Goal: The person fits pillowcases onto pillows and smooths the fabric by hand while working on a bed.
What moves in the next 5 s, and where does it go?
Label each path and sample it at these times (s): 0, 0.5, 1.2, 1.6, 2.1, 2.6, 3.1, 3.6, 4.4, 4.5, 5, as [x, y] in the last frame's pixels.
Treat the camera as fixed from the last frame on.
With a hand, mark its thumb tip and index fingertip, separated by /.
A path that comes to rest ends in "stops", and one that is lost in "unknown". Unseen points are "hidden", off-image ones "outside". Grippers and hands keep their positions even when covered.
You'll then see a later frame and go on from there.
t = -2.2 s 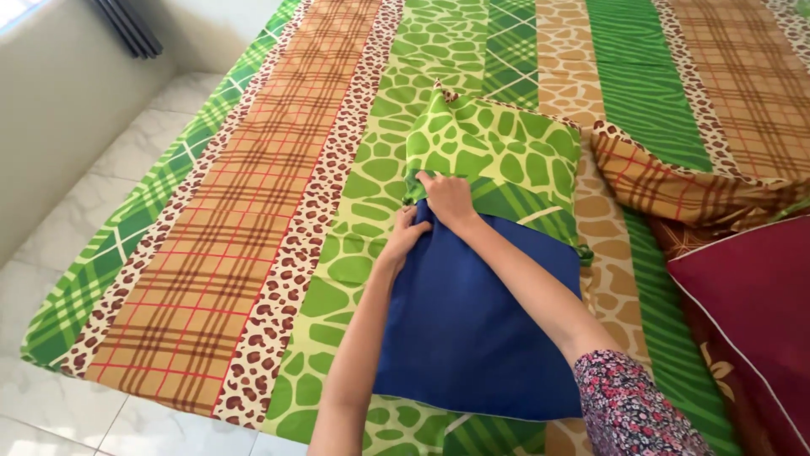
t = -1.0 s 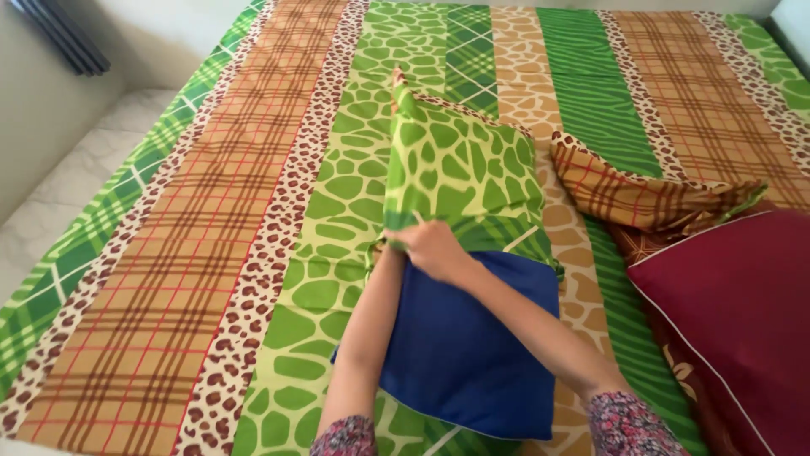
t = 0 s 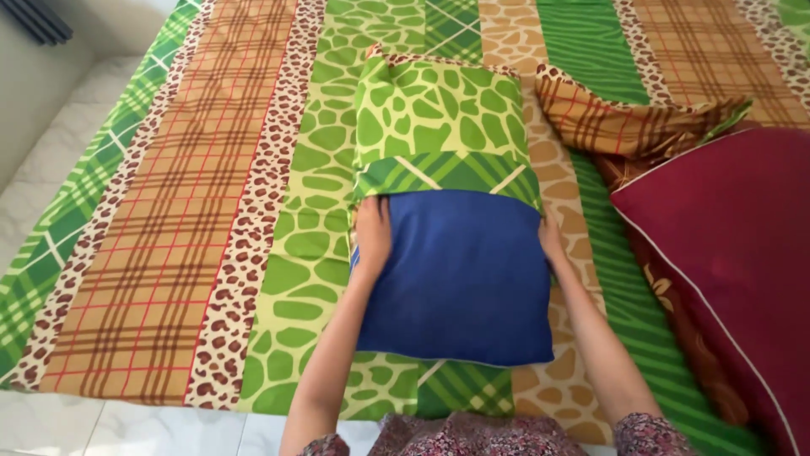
blue pillow: [458, 269] [445, 276] [451, 246] [449, 221] [453, 232] [446, 215] [448, 209] [443, 206] [456, 203] [455, 203] [460, 192]
left hand: [371, 204]/[363, 194] [446, 329]/[471, 301] [470, 222]/[478, 202] [477, 240]/[490, 230] [523, 285]/[547, 283] [503, 220]/[535, 212] [515, 252]/[545, 236] [482, 247]/[511, 234] [401, 229]/[390, 221] [409, 220]/[397, 211] [418, 234]/[416, 234]
right hand: [540, 207]/[538, 186] [544, 306]/[541, 310] [428, 263]/[432, 239] [454, 310]/[463, 290] [480, 296]/[485, 278] [516, 289]/[523, 278] [529, 266]/[524, 262] [519, 238]/[518, 241] [419, 299]/[421, 254] [406, 295]/[409, 251] [421, 257]/[422, 242]

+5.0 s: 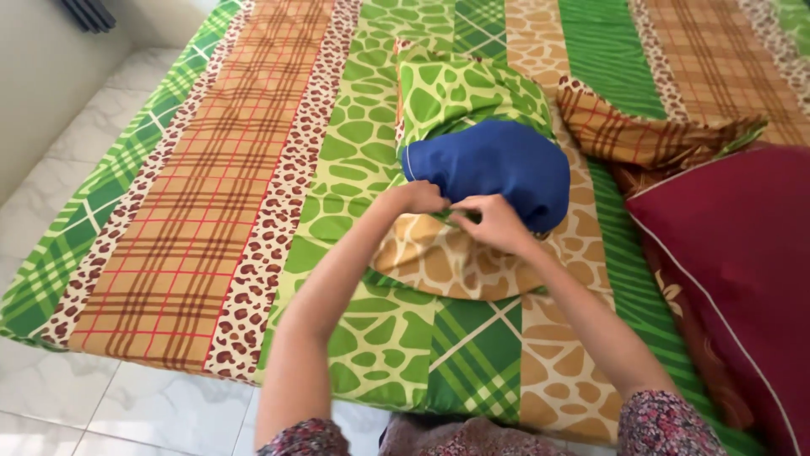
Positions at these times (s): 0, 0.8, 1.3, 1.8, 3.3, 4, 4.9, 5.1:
blue pillow: [489, 167] [489, 178] [477, 170] [513, 235] [521, 258] [508, 205] [505, 226] [482, 223]
green and brown patterned pillowcase: [471, 99] [469, 97] [469, 89] [478, 145] [474, 159] [446, 124] [452, 138] [461, 129]
left hand: [443, 209]/[440, 209] [457, 168]/[456, 164] [415, 148]/[389, 159] [425, 196]/[403, 196] [419, 188]/[419, 192] [406, 197]/[403, 201] [411, 190]/[415, 189] [398, 157]/[404, 161]
right hand: [451, 219]/[452, 207] [446, 176]/[438, 151] [544, 185]/[540, 196] [623, 168]/[621, 165] [437, 169]/[441, 161] [387, 140]/[390, 130] [547, 149]/[557, 137] [533, 175]/[543, 163]

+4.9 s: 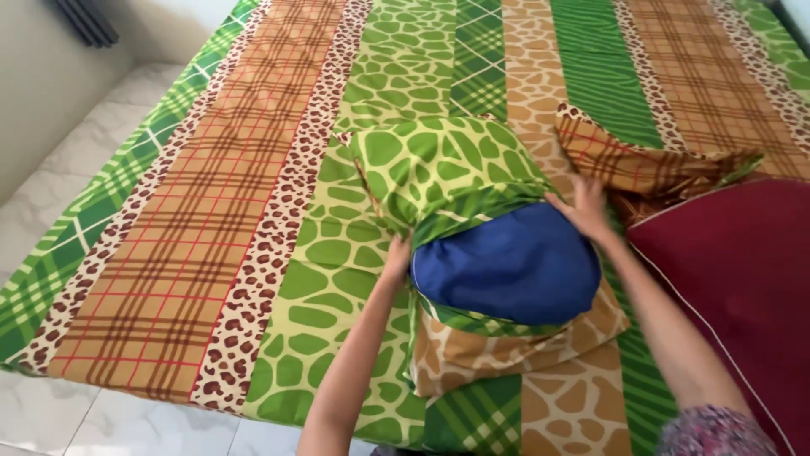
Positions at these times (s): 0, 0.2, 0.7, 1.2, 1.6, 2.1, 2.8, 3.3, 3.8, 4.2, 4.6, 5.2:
blue pillow: [506, 263] [484, 260] [461, 269] [448, 269] [446, 256] [434, 256] [439, 240] [439, 242] [465, 253] [435, 288] [432, 274] [421, 295]
green and brown patterned pillowcase: [453, 177] [462, 168] [453, 170] [458, 172] [463, 160] [459, 167] [470, 157] [465, 161] [481, 198] [461, 226] [448, 232] [446, 249]
left hand: [412, 227]/[416, 224] [398, 193]/[405, 196] [514, 243]/[503, 237] [510, 246]/[517, 216] [527, 207]/[523, 191] [522, 174]/[515, 160] [524, 173]/[517, 164] [528, 186]/[523, 176] [468, 273]/[455, 267] [396, 340]/[382, 319] [426, 338]/[397, 331] [376, 333]/[368, 315]
right hand: [548, 190]/[558, 177] [535, 215]/[544, 202] [535, 213]/[542, 209] [517, 209]/[523, 208] [545, 214]/[546, 203] [533, 223]/[536, 213] [540, 240]/[537, 228] [544, 249]/[544, 225] [515, 290]/[517, 281] [445, 319]/[423, 298] [431, 300]/[420, 272] [403, 284]/[397, 265]

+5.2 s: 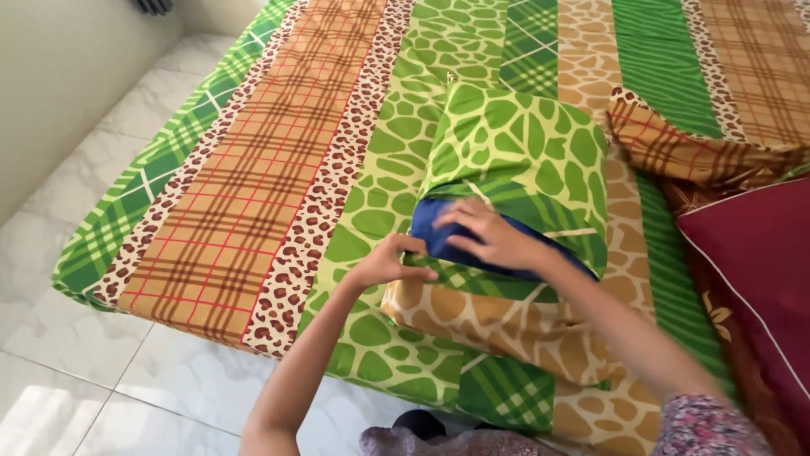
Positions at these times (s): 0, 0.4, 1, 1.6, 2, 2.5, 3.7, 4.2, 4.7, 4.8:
blue pillow: [487, 241] [533, 227] [521, 234] [525, 253] [553, 179] [553, 179] [540, 229] [580, 202] hidden hidden
green and brown patterned pillowcase: [513, 203] [521, 210] [523, 203] [517, 220] [531, 192] [531, 192] [520, 220] [532, 125] [553, 167] [546, 176]
left hand: [435, 278]/[426, 262] [485, 211]/[471, 208] [566, 291]/[582, 286] [575, 273]/[584, 271] [589, 184]/[601, 186] [527, 175]/[520, 148] [470, 156]/[455, 153] [621, 102]/[634, 83] [536, 126]/[527, 132] [541, 54]/[538, 26]
right hand: [460, 239]/[453, 221] [529, 231]/[528, 249] [603, 302]/[594, 289] [630, 250]/[628, 261] [703, 90]/[681, 89] [534, 178]/[529, 162] [600, 194]/[589, 199] [540, 205]/[551, 194] [575, 193]/[555, 189] [650, 77]/[639, 61]

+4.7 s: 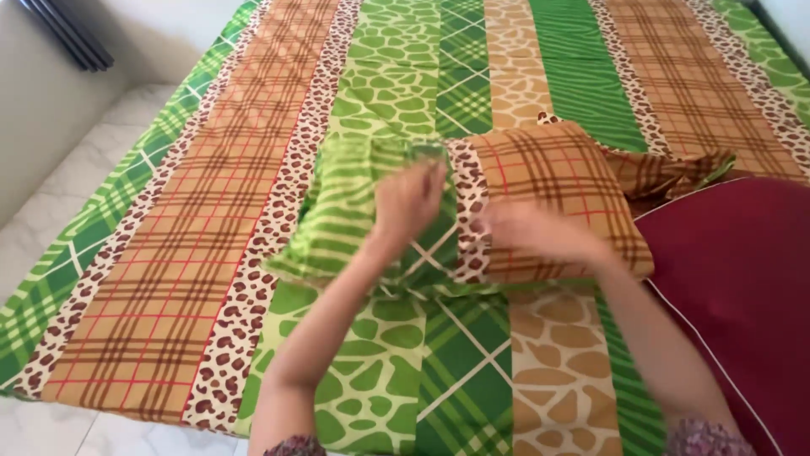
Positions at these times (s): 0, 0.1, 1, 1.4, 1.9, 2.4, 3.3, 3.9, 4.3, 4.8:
green and brown patterned pillowcase: [462, 209] [457, 217] [469, 220] [468, 273] [461, 270] [446, 271] [462, 260] [374, 137] [384, 131] [384, 131]
maroon pillow: [734, 291] [734, 291] [734, 291] [734, 291] [734, 291] [734, 291] [734, 291] [734, 291] [734, 291] [780, 330]
left hand: [441, 170]/[435, 176] [434, 103]/[426, 78] [320, 183]/[322, 197] [284, 177]/[294, 200] [271, 168]/[262, 177] [403, 221]/[389, 195] [337, 275]/[316, 255] [295, 173]/[293, 169] [438, 249]/[430, 239] [447, 274]/[432, 238]
right hand: [484, 234]/[470, 229] [534, 119]/[525, 103] [616, 206]/[614, 217] [612, 220]/[595, 223] [611, 201]/[616, 211] [558, 213]/[574, 194] [616, 273]/[598, 259] [535, 222]/[539, 206] [584, 270]/[587, 240] [670, 250]/[680, 247]

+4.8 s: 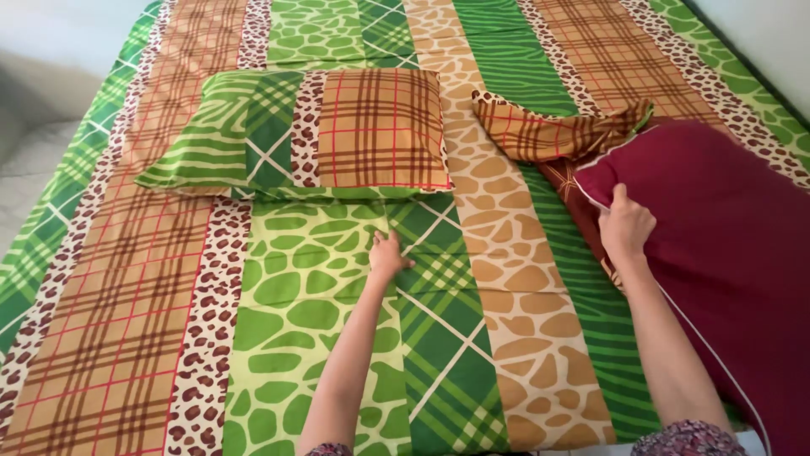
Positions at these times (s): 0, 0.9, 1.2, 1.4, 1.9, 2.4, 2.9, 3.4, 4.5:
maroon pillow: [709, 260] [340, 291] [273, 319] [262, 309] stops
green and brown patterned pillowcase: [554, 133] [554, 133] [554, 133] [554, 133] [554, 133] [553, 128] [455, 205] [448, 283] [473, 277]
left hand: [411, 266]/[390, 233] [298, 281]/[300, 258] [111, 350]/[107, 335] [70, 378]/[57, 380] [419, 222]/[416, 218] [418, 220]/[412, 221] [436, 236]/[432, 204] [403, 278]/[412, 253] [352, 166]/[360, 156]
right hand: [609, 205]/[616, 200] [167, 364]/[152, 334] [338, 255]/[338, 241] [444, 237]/[445, 226] [504, 214]/[507, 199] [534, 176]/[537, 159] [491, 157]/[488, 149] [469, 296]/[472, 253] [594, 252]/[586, 259]

